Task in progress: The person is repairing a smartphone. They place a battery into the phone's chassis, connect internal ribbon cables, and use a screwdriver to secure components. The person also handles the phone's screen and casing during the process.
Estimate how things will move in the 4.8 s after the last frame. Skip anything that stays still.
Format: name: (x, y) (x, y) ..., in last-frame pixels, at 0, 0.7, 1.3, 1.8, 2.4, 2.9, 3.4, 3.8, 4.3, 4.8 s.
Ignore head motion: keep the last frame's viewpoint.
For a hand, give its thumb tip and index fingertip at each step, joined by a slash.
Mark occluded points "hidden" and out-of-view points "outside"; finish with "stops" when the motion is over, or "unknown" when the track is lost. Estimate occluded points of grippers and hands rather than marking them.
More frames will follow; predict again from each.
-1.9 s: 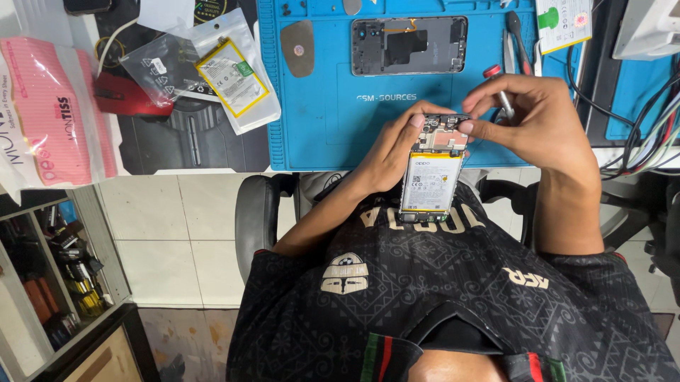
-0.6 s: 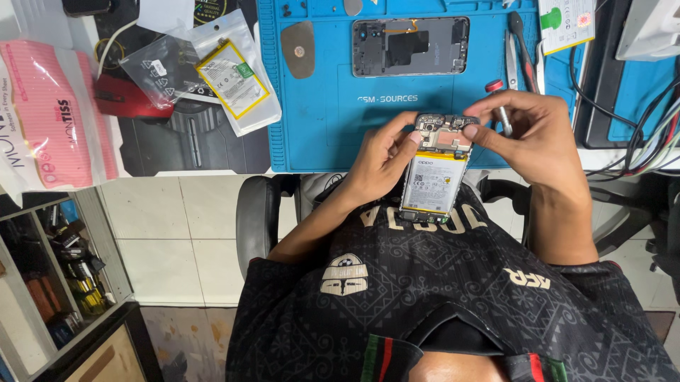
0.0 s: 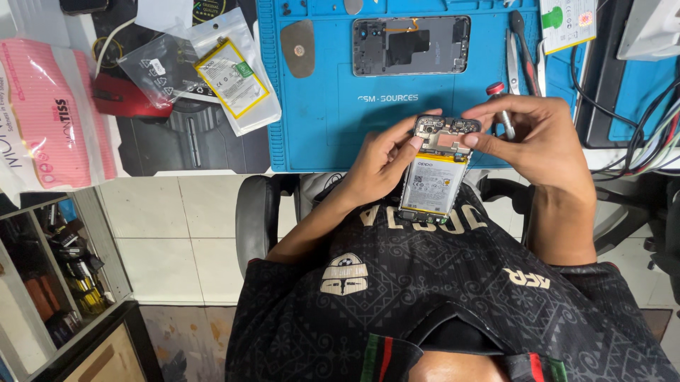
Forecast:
red-capped precision screwdriver: (506, 121) (500, 122) (498, 117) (496, 117) (494, 118) (496, 123) (480, 134) stops
left hand: (423, 139)/(438, 113) (417, 138)/(425, 131) (435, 143)/(428, 129) (436, 139)/(421, 131) (422, 155)/(421, 124) (423, 153)/(421, 126) (423, 148)/(422, 125) (427, 144)/(421, 124) (440, 144)/(432, 121) (439, 143)/(430, 123)
right hand: (467, 143)/(467, 114) (464, 143)/(463, 112) (460, 138)/(462, 112) (460, 137)/(457, 109) (460, 136)/(457, 113) (458, 137)/(458, 113) (439, 154)/(443, 105) (439, 151)/(445, 100) (441, 149)/(446, 99) (454, 148)/(453, 95)

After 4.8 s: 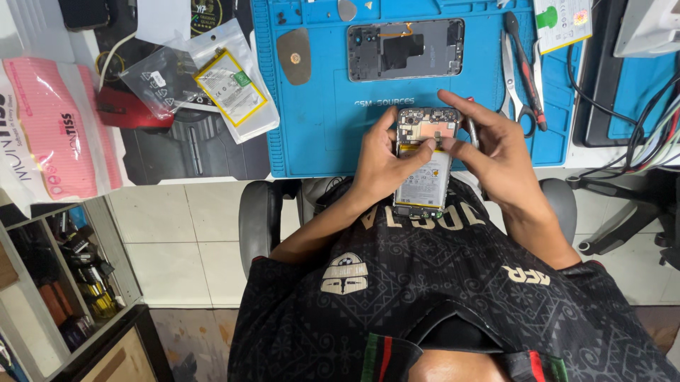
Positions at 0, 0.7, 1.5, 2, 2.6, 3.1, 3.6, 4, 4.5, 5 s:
red-capped precision screwdriver: (473, 132) (474, 130) (486, 118) (485, 132) (485, 128) (488, 129) (489, 129) (486, 128) (481, 123) (487, 126)
left hand: (432, 143)/(423, 124) (434, 145)/(425, 123) (418, 141)/(417, 121) (423, 141)/(417, 117) (441, 164)/(421, 119) (445, 163)/(420, 119) (446, 161)/(422, 120) (448, 158)/(426, 115) stops
right hand: (446, 147)/(443, 95) (446, 142)/(441, 101) (464, 124)/(455, 103) (452, 145)/(454, 136) (447, 136)/(453, 129) (448, 136)/(455, 131) (449, 136)/(457, 131) (451, 132)/(464, 119) (461, 129)/(459, 115) (465, 132)/(461, 116)

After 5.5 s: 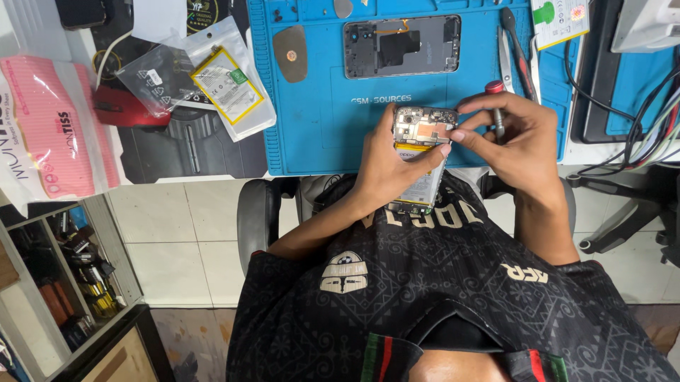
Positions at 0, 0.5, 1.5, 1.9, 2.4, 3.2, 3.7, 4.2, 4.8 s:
opened Oppo smartphone: (420, 159) (418, 161) (417, 159) (418, 159) (418, 160) (419, 162) (418, 162) (417, 160) (416, 146)
red-capped precision screwdriver: (498, 121) (490, 126) (466, 144) (468, 140) (472, 139) (470, 137) (474, 132) (470, 132) (468, 131)
left hand: (446, 151)/(424, 116) (429, 146)/(418, 123) (429, 146)/(421, 119) (433, 146)/(422, 125) (433, 147)/(422, 124) (431, 146)/(422, 121) (419, 145)/(418, 125) (413, 142)/(416, 118) (410, 123)/(409, 105)
right hand: (457, 131)/(464, 107) (450, 139)/(459, 106) (437, 152)/(433, 132) (440, 154)/(439, 139) (439, 152)/(437, 135) (441, 146)/(446, 144) (440, 142)/(445, 137) (438, 140)/(440, 131) (432, 139)/(435, 115)

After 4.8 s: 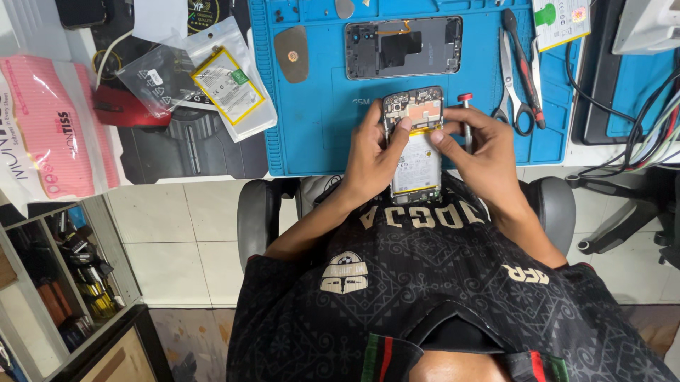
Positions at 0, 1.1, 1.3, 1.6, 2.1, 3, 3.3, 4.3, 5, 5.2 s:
opened Oppo smartphone: (415, 146) (425, 134) (424, 135) (426, 135) (428, 140) (429, 134) (427, 131) (429, 125) stops
red-capped precision screwdriver: (467, 132) (475, 133) (474, 135) (478, 134) (470, 125) (455, 110) (449, 107) (453, 121) (461, 130) (455, 134)
left hand: (409, 124)/(409, 105) (411, 113)/(409, 93) (406, 100)/(403, 96) (409, 97)/(400, 106) (409, 81)/(396, 99) (381, 132)/(402, 71) (417, 117)/(416, 54) (443, 110)/(431, 52) (449, 116)/(447, 57) (452, 118)/(450, 60)
right hand: (432, 139)/(435, 116) (438, 134)/(451, 100) (437, 136)/(448, 103) (440, 132)/(450, 101) (439, 130)/(440, 96) (441, 117)/(432, 89) (436, 117)/(429, 79) (436, 146)/(417, 92) (444, 146)/(422, 99) (443, 150)/(422, 102)

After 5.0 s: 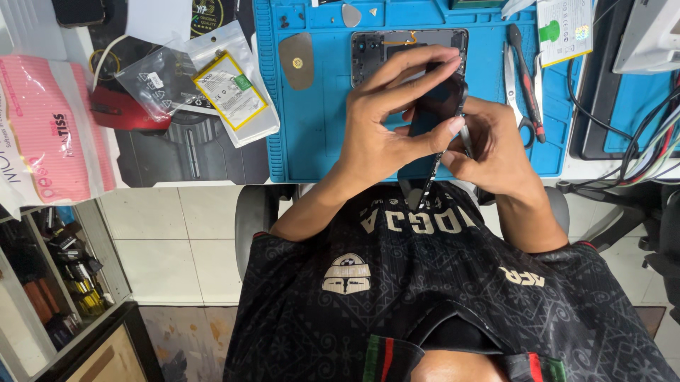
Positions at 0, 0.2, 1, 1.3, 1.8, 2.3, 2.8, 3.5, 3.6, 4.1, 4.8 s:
red-capped precision screwdriver: (465, 138) (459, 142) (456, 147) stops

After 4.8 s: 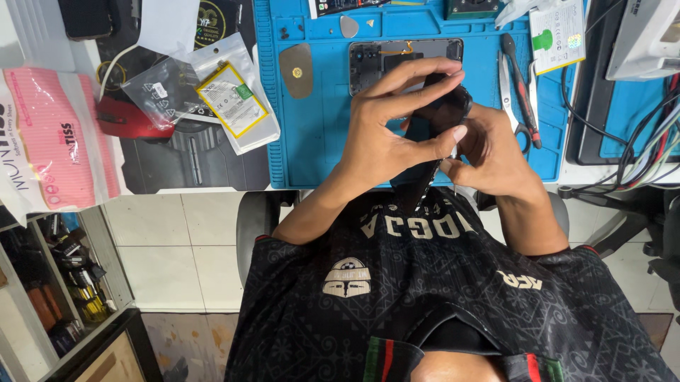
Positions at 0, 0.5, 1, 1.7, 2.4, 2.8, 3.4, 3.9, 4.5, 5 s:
opened Oppo smartphone: (433, 135) (431, 136) (424, 136) (467, 114) (422, 100) (424, 113) (431, 114) (426, 114) (432, 115) (427, 121)
red-capped precision screwdriver: (454, 153) (454, 153) hidden hidden (519, 100) (545, 102) (550, 76) (532, 71) (538, 76) (533, 79)
left hand: (460, 132)/(463, 79) (459, 132)/(462, 79) (449, 105)/(439, 58) (402, 77)/(390, 33) (435, 122)/(423, 77) (449, 124)/(433, 75) (460, 129)/(436, 69) (465, 120)/(448, 73) (470, 118)/(454, 78) (463, 116)/(454, 91)
right hand: (447, 161)/(430, 114) (447, 161)/(429, 116) (452, 166)/(431, 106) (513, 137)/(438, 78) (489, 93)/(494, 67) (489, 90)/(505, 67) (489, 84)/(497, 73) (477, 80)/(489, 73) (484, 82)/(496, 74) (488, 83)/(493, 58)

